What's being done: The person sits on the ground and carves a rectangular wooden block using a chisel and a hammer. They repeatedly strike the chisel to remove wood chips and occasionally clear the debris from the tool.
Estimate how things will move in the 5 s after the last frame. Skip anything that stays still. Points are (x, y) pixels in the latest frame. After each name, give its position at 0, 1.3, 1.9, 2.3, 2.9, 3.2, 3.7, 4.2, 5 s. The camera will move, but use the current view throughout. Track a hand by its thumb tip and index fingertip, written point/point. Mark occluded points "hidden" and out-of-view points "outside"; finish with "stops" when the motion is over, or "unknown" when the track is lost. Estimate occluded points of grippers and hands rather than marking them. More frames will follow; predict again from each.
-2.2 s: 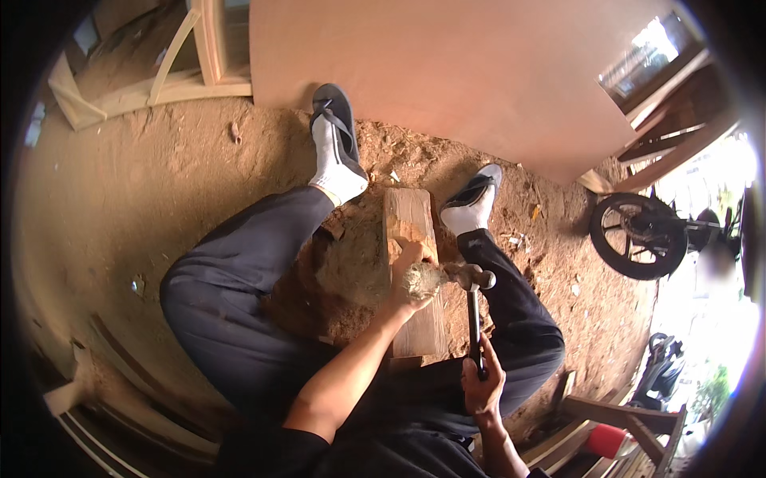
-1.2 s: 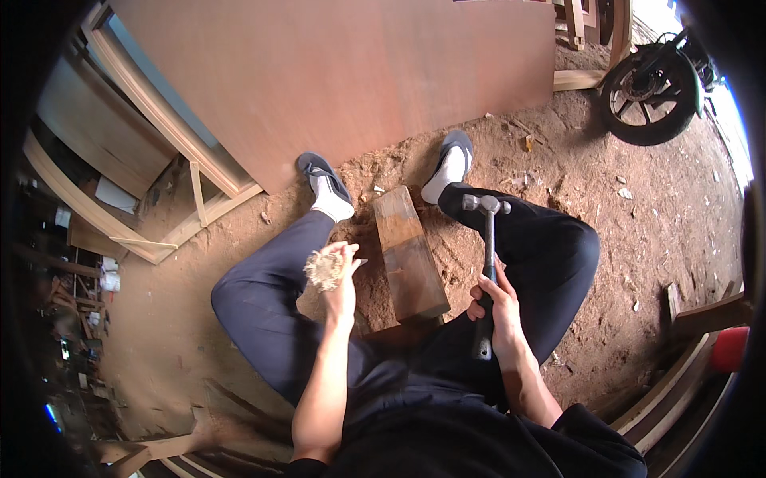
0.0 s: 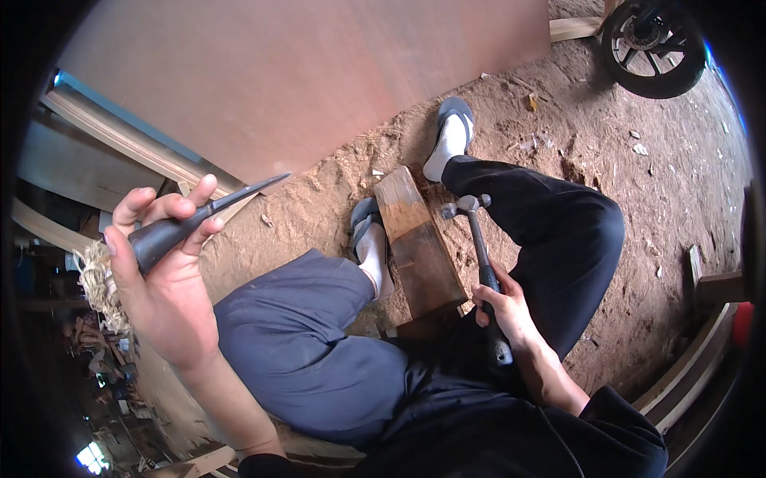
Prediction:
chisel with frayed handle end: (162, 237) (81, 207) (248, 150) (317, 169) (386, 232) (395, 237) stops
ball-peen hammer: (481, 253) (479, 258) (448, 247) (446, 250) (454, 256) stops
right hand: (475, 288)/(480, 255) (471, 292)/(477, 260) (459, 300)/(463, 263) (452, 300)/(459, 263) (461, 298)/(465, 266) stops

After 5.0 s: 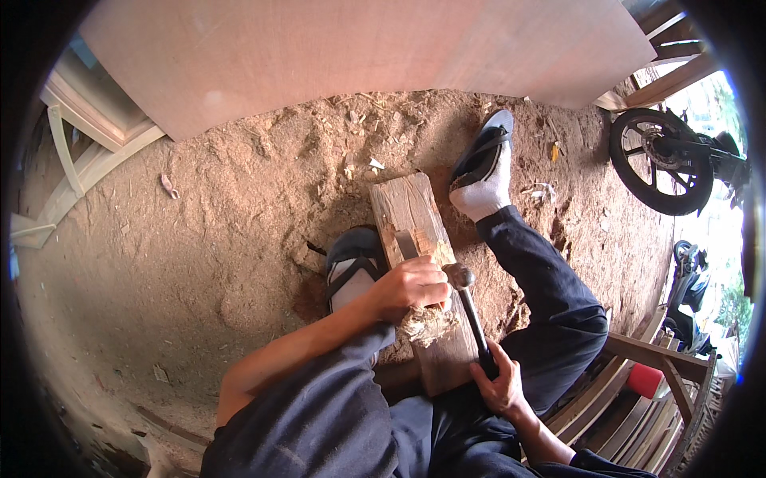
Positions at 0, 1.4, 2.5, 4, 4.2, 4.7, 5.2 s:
chisel with frayed handle end: (420, 294) (421, 290) (420, 281) (424, 277) (416, 272) (423, 266) (411, 301)
ball-peen hammer: (470, 313) (497, 389) (495, 356) (512, 365) (476, 338) (517, 376) (506, 339)
left hand: (441, 311)/(437, 300) (443, 305)/(433, 289) (444, 283)/(433, 279) (447, 285)/(434, 276) (444, 288)/(432, 281) (448, 270)/(434, 260) (434, 315)/(424, 308)
right hand: (474, 366)/(483, 340) (476, 420)/(480, 395) (496, 399)/(502, 388) (498, 399)/(502, 392) (488, 389)/(494, 379) (490, 404)/(497, 397) (496, 388)/(504, 383)

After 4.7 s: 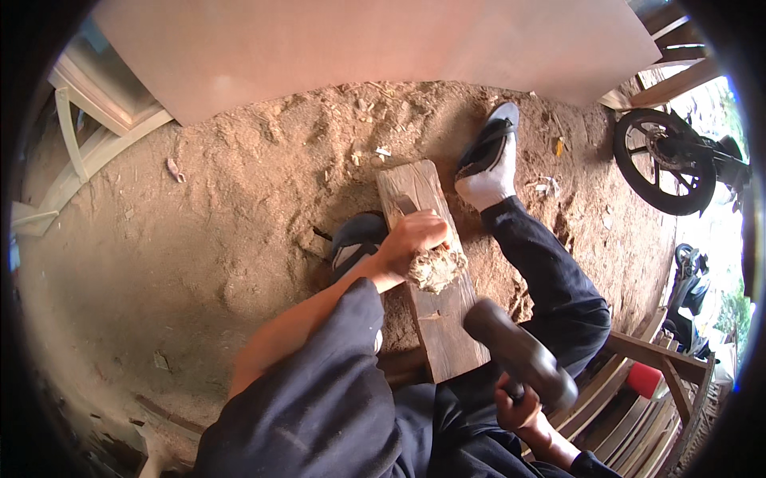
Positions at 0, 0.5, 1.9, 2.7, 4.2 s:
chisel with frayed handle end: (427, 251) (414, 286) (434, 282) (436, 272) (433, 268)
ball-peen hammer: (519, 364) (508, 327) (500, 303) (525, 359) (492, 370)
left hand: (452, 255)/(438, 245) (438, 301)/(427, 293) (457, 293)/(448, 290) (461, 281)/(450, 275) (457, 273)/(443, 266)
right hand: (492, 392)/(499, 385) (498, 376)/(505, 372) (497, 355)/(500, 365) (514, 404)/(513, 389) (479, 413)/(497, 395)

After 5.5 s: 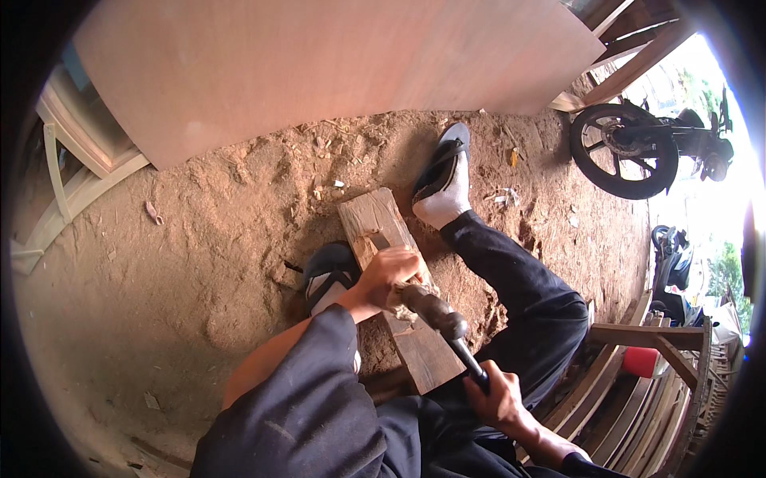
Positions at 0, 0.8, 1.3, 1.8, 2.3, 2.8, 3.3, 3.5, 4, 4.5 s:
chisel with frayed handle end: (397, 278) (398, 272) (405, 269) (399, 261) (389, 268) (392, 295) stops
ball-peen hammer: (452, 335) (458, 322) (549, 348) (461, 311) (501, 321) (483, 306) (487, 318) (489, 375) (477, 401) (470, 363)
left hand: (428, 287)/(416, 278) (428, 277)/(412, 270) (433, 268)/(415, 262) (429, 257)/(411, 251) (419, 261)/(401, 260) (415, 303)/(407, 297) (414, 290)/(402, 288) (414, 288)/(402, 287) (420, 285)/(405, 281) (419, 291)/(407, 288)
right hand: (467, 379)/(477, 377) (475, 376)/(484, 369) (490, 394)/(495, 387) (469, 368)/(478, 365) (485, 378)/(488, 377) (478, 370)/(477, 381) (477, 383)/(481, 383) (477, 395)/(485, 381) (484, 405)/(496, 387) (479, 399)/(491, 384)

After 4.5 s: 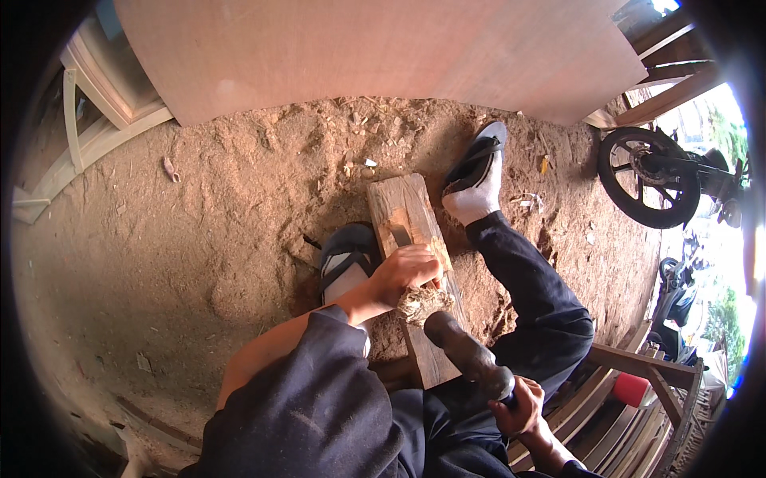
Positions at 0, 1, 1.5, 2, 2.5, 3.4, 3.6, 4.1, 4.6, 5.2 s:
chisel with frayed handle end: (415, 281) (413, 280) (399, 288) (396, 283) (399, 281) (401, 284) (398, 279) (379, 276) (380, 277) (394, 289)
ball-peen hammer: (479, 364) (528, 337) (514, 316) (504, 367) (448, 353) (459, 361) (463, 355) (403, 339) (414, 344) (447, 338)
left hand: (441, 285)/(429, 280) (438, 284)/(426, 281) (424, 286)/(411, 287) (424, 282)/(406, 278) (425, 286)/(409, 279) (426, 289)/(413, 282) (421, 280)/(409, 277) (405, 258)/(395, 263) (406, 254)/(397, 259) (417, 285)/(405, 279)
right hand: (483, 402)/(496, 388) (504, 395)/(507, 384) (496, 385)/(493, 387) (484, 408)/(496, 389) (466, 392)/(479, 379) (472, 401)/(483, 388) (472, 401)/(480, 389) (457, 386)/(465, 371) (453, 397)/(462, 381) (464, 390)/(478, 378)

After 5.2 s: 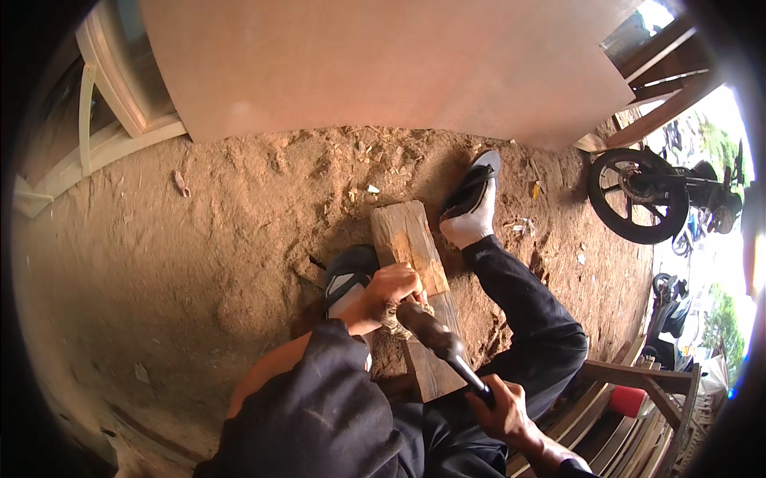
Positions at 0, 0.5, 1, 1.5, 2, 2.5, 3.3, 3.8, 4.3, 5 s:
chisel with frayed handle end: (402, 305) (412, 298) (406, 303) (411, 290) (408, 282) (411, 302) (414, 292) stops
ball-peen hammer: (450, 351) (479, 394) (448, 351) (483, 374) (453, 347) (487, 344) (487, 343) (493, 355) (506, 389) (506, 400)
left hand: (424, 301)/(413, 296) (432, 293)/(421, 291) (427, 306)/(420, 296) (429, 275)/(419, 279) (428, 277)/(416, 271) (437, 307)/(424, 299) (436, 284)/(428, 289) (442, 296)/(429, 291) (442, 294)/(430, 287) (443, 285)/(432, 288)
right hand: (466, 399)/(479, 388) (472, 414)/(487, 404) (474, 394)/(483, 385) (478, 394)/(483, 383) (473, 390)/(483, 381) (485, 398)/(490, 396) (486, 394)/(493, 394) (489, 403)/(498, 394) (478, 407)/(489, 394) (478, 406)/(490, 394)

